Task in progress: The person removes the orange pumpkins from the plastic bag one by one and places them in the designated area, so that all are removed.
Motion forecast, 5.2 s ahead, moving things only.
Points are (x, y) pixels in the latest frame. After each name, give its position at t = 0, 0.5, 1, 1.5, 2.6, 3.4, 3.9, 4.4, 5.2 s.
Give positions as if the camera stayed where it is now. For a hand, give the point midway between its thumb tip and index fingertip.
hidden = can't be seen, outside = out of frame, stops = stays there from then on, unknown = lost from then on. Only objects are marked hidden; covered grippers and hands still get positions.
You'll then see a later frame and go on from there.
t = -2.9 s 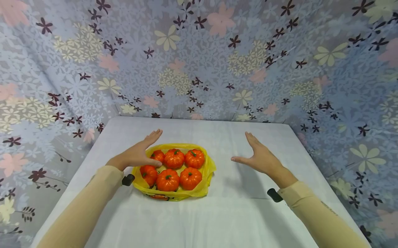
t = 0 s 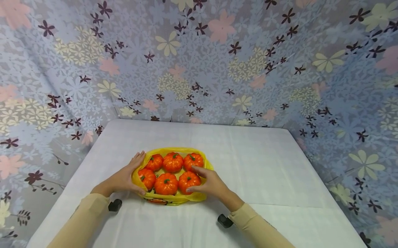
small orange pumpkin: (189, 183) (189, 183) (189, 180) (190, 172) (222, 162) (246, 160) (259, 162) (267, 162) (267, 164)
right hand: (194, 177) (193, 182) (193, 179) (194, 171) (226, 161) (251, 159) (264, 159) (272, 160) (272, 162)

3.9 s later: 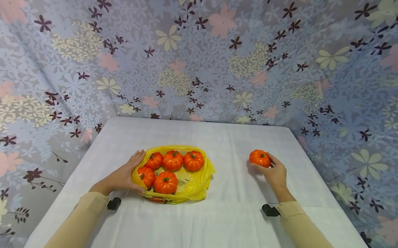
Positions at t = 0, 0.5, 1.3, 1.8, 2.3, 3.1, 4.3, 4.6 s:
small orange pumpkin: (260, 160) (268, 160) stops
right hand: (265, 157) (273, 158) (273, 160) (273, 154) (267, 140) (221, 149) (198, 158) (197, 159)

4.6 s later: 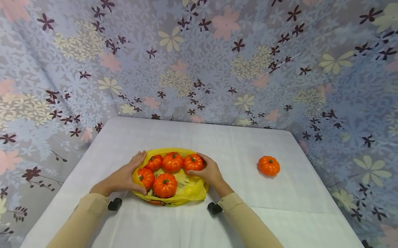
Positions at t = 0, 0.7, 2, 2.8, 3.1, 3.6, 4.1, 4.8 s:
small orange pumpkin: (193, 164) (193, 163) (209, 150) (237, 156) (246, 160) (247, 162) stops
right hand: (197, 161) (197, 160) (214, 149) (241, 154) (250, 157) (252, 159) (250, 156) (237, 152)

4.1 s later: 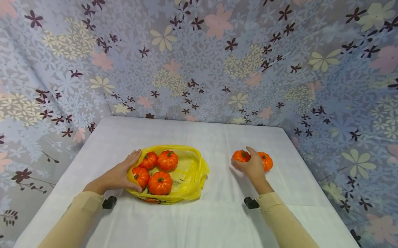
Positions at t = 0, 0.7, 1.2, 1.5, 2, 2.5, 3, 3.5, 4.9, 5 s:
small orange pumpkin: (160, 184) (160, 184) (160, 184) (160, 184) (160, 184) (160, 184) (160, 184) (159, 182) (194, 156) (199, 155)
right hand: (244, 153) (230, 150) (210, 154) (198, 159) (175, 173) (165, 179) (162, 182) (162, 180) (198, 154) (202, 153)

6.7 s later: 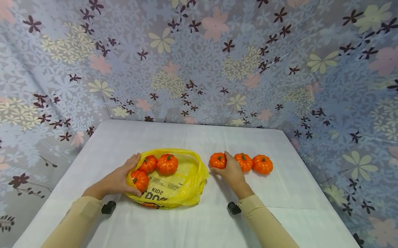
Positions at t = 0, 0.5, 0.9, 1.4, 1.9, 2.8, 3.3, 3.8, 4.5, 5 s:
small orange pumpkin: (167, 165) (167, 165) (167, 165) (167, 165) (167, 165) (167, 164) (166, 163) (168, 163) (174, 160) (186, 162)
right hand: (223, 160) (220, 153) (210, 151) (185, 156) (177, 161) (171, 164) (170, 161) (172, 161) (178, 158) (189, 159)

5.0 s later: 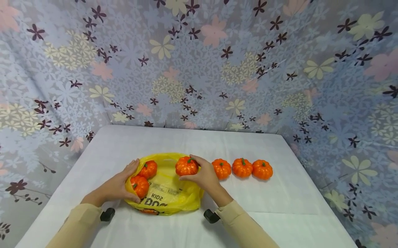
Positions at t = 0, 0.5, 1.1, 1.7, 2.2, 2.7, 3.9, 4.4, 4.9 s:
small orange pumpkin: (187, 167) (197, 168) (207, 174) (226, 180) (246, 186) (264, 189) (265, 193) stops
right hand: (190, 165) (199, 167) (209, 173) (229, 178) (250, 184) (267, 187) (275, 178) (269, 166) (250, 162)

